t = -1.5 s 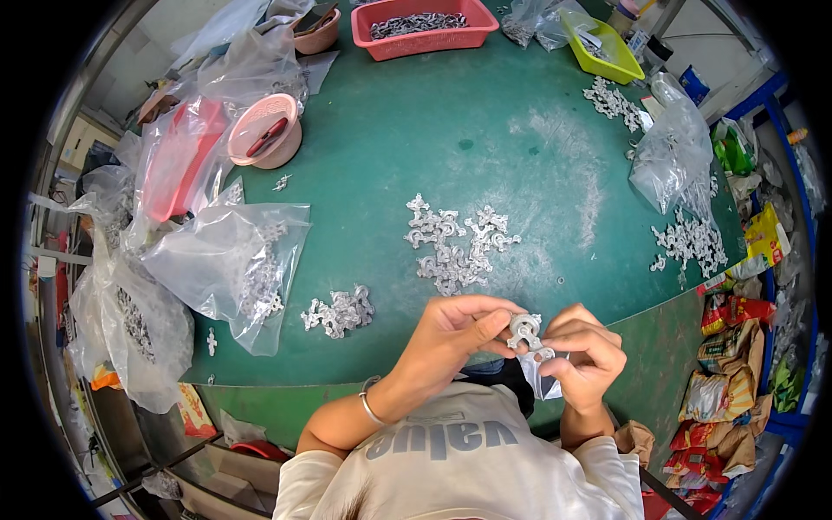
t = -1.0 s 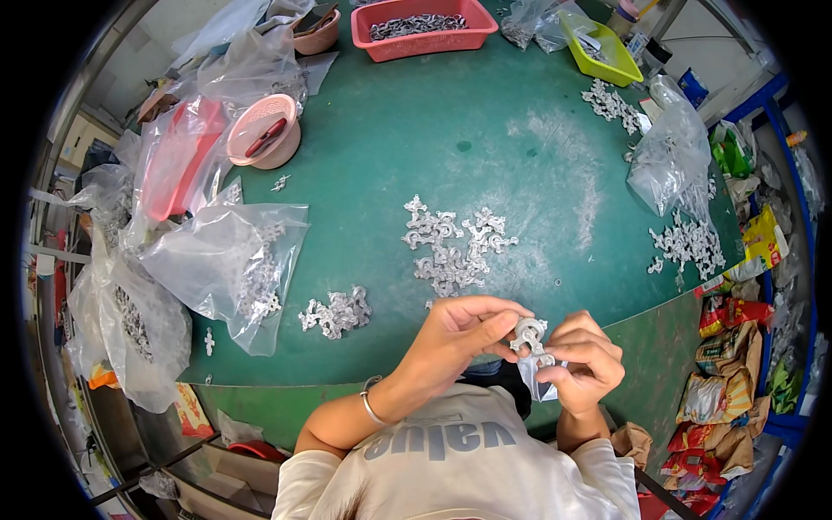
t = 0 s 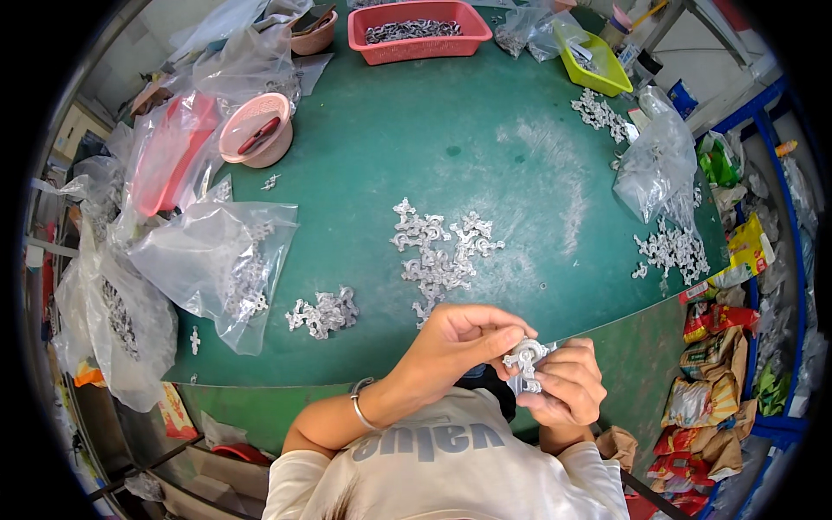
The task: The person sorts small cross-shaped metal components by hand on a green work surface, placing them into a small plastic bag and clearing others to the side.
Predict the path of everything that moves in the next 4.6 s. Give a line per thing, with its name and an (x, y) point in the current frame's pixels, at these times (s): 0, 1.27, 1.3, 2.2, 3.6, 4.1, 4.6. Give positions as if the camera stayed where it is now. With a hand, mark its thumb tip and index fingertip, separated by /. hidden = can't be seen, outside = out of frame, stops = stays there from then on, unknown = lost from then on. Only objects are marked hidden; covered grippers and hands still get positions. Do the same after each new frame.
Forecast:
silver metal cross: (526, 359) (526, 366) (525, 366) (500, 321) hidden hidden hidden
silver metal cross: hidden hidden hidden hidden (484, 310) (494, 325) (394, 299)
small bunch of metal pieces: hidden hidden hidden hidden (529, 320) (539, 344) (530, 286)
left hand: (515, 332)/(528, 335) (514, 340)/(530, 340) (514, 341)/(530, 341) (488, 312)/(484, 322) (465, 319)/(476, 293) (469, 328)/(477, 308) (401, 302)/(402, 295)
right hand: (502, 399)/(536, 376) (500, 404)/(533, 385) (501, 404)/(533, 385) (530, 319)/(507, 327) (500, 318)/(502, 307) (505, 345)/(516, 323) (499, 290)/(505, 273)

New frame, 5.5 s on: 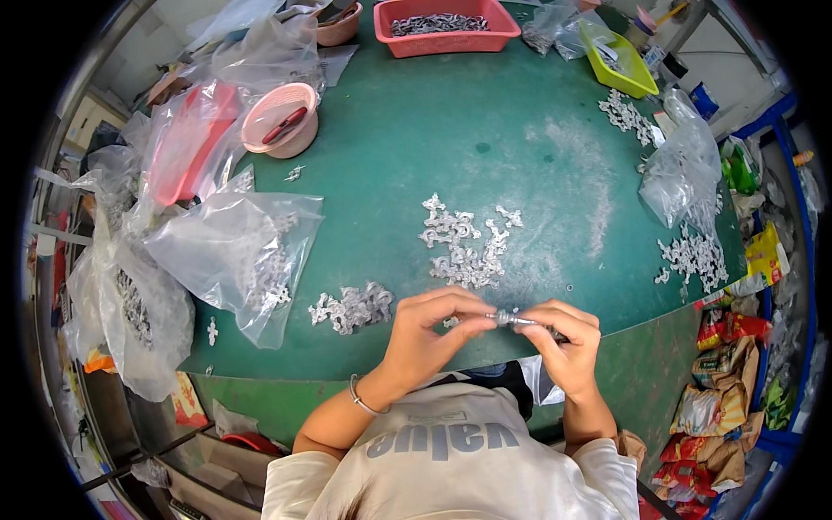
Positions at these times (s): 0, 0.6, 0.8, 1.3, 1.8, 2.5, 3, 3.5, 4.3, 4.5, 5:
silver metal cross: (506, 318) (508, 330) (512, 333) (520, 347) (539, 371) (543, 378) (542, 370) (540, 367) (468, 313) hidden hidden
silver metal cross: (510, 217) (510, 217) (510, 217) (510, 217) (510, 217) (510, 217) (510, 217) (510, 217) (510, 217) (510, 217) (496, 296)
small bunch of metal pieces: (558, 334) hidden hidden hidden hidden hidden hidden hidden (567, 309) hidden hidden
left hand: (483, 321)/(490, 306) (490, 317)/(492, 327) (493, 319)/(495, 329) (502, 330)/(501, 341) (540, 340)/(529, 355) (551, 340)/(538, 363) (541, 343)/(532, 353) (537, 340)/(531, 352) (477, 303)/(475, 311) (403, 294)/(395, 297) (462, 309)/(467, 271)
right hand: (523, 325)/(524, 314) (535, 332)/(526, 338) (538, 338)/(531, 342) (534, 361)/(547, 344) (525, 424)/(555, 382) (520, 436)/(560, 393) (533, 399)/(561, 378) (536, 395)/(562, 373) (536, 303)/(549, 291) (522, 240)/(531, 226) (514, 298)/(507, 305)

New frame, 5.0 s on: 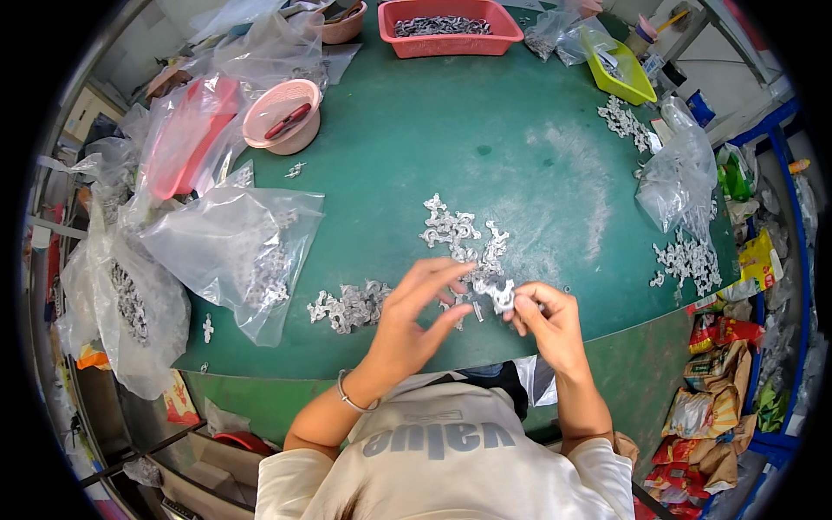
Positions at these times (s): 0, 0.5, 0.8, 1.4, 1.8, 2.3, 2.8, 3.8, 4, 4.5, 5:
silver metal cross: (499, 295) (511, 329) (518, 337) (523, 344) (513, 339) (517, 340) (521, 337) hidden hidden hidden hidden
silver metal cross: hidden hidden hidden hidden hidden hidden hidden hidden (529, 259) (553, 258) (553, 258)
left hand: (465, 308)/(471, 270) (479, 328)/(480, 332) (483, 343)/(485, 341) (490, 362)/(492, 353) (482, 333)/(500, 360) (488, 345)/(505, 365) (491, 345)/(508, 365) (446, 292)/(448, 267) (450, 290)/(454, 267) (495, 317)/(499, 296) (491, 328)/(497, 313)
right hand: (515, 298)/(508, 305) (530, 313)/(522, 333) (535, 318)/(526, 337) (531, 328)/(532, 324) (524, 312)/(526, 326) (524, 307)/(532, 329) (528, 308)/(528, 323) (509, 264)/(498, 243) (535, 265)/(540, 257) (535, 305)/(532, 310) (531, 331)/(538, 329)

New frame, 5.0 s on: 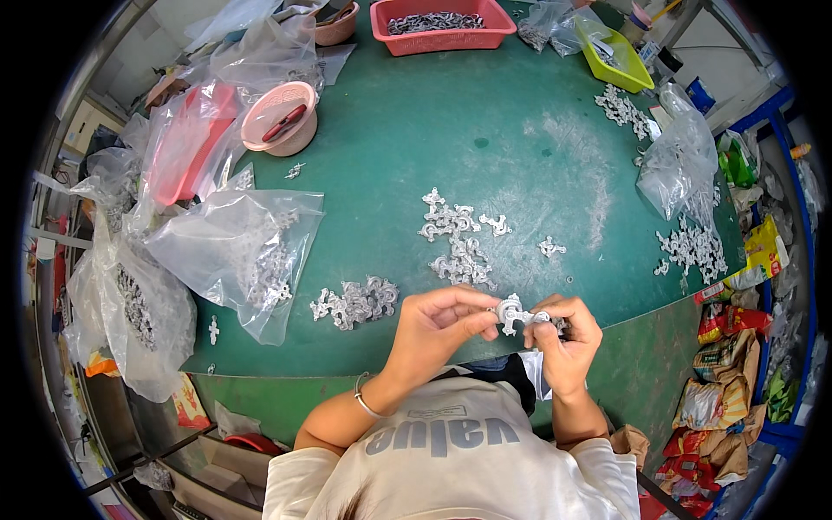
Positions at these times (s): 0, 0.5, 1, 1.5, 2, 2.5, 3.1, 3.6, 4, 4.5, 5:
silver metal cross: (512, 313) (391, 303) hidden hidden hidden hidden hidden hidden hidden hidden hidden
silver metal cross: (551, 247) (551, 247) (509, 294) (507, 325) (510, 332) (516, 340) (539, 357) (540, 357) (545, 355) stops
small bunch of metal pieces: (560, 328) (555, 319) (550, 311) (556, 335) (556, 341) (555, 347) hidden hidden hidden hidden hidden
left hand: (490, 319)/(496, 303) (391, 298)/(397, 288) (472, 314)/(483, 278) (486, 325)/(490, 321) (490, 316)/(494, 330) (497, 321)/(501, 336) (536, 320)/(527, 340) (540, 322)/(533, 341) (539, 321)/(538, 343) unknown
right hand: (531, 321)/(538, 318) (565, 258)/(571, 246) (525, 302)/(534, 290) (526, 322)/(522, 323) (535, 328)/(526, 330) (536, 346)/(534, 340) (534, 405)/(554, 360) (536, 405)/(553, 366) (562, 402)/(560, 371) (546, 400)/(558, 374) (549, 364)/(574, 357)

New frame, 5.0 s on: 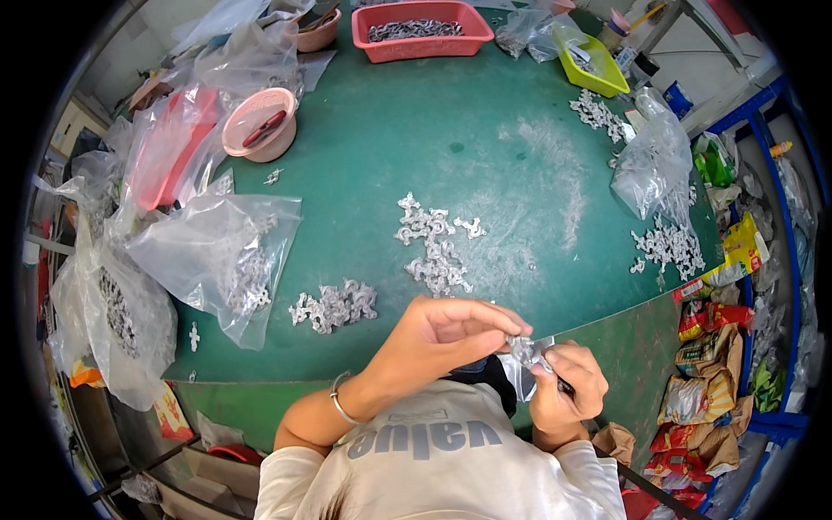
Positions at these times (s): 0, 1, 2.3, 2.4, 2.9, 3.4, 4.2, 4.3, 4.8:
left hand: (498, 343)/(517, 331) (492, 339)/(504, 324) (503, 373)/(520, 343) (503, 370)/(520, 342) (498, 360)/(518, 334) (493, 352)/(518, 329) (500, 357)/(518, 334) stops
right hand: (526, 359)/(551, 351) (510, 373)/(539, 352) (556, 370)/(553, 349) (554, 369)/(553, 351) (529, 380)/(551, 359) (506, 385)/(540, 365) (526, 376)/(546, 358) (534, 373)/(547, 356) (546, 369)/(546, 350)

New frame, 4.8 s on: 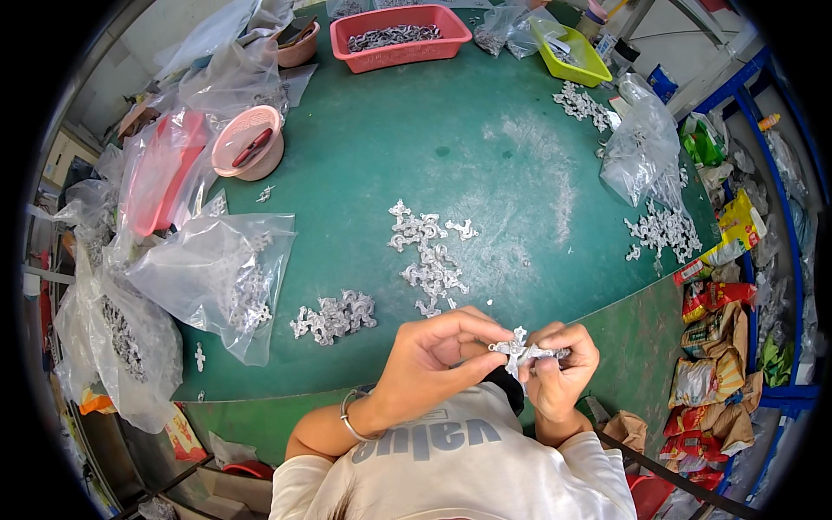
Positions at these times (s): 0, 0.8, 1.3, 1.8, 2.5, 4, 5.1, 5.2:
silver metal cross: hidden hidden (471, 311) (481, 326) (446, 327) hidden hidden hidden
small bunch of metal pieces: (559, 354) (535, 323) (523, 308) (533, 325) (522, 316) (529, 341) (513, 340) (513, 337)
left hand: (496, 362)/(511, 337) (439, 327)/(441, 305) (458, 328)/(465, 297) (460, 326)/(467, 333) (430, 319)/(434, 332) (450, 347)/(453, 331) (451, 338)/(461, 349) (450, 335)/(465, 354)
right hand: (543, 365)/(543, 346) (469, 290)/(475, 279) (492, 305)/(491, 297) (504, 321)/(503, 323) (499, 317)/(497, 312) (493, 336)/(493, 328) (500, 317)/(487, 321) (499, 313)/(488, 321)

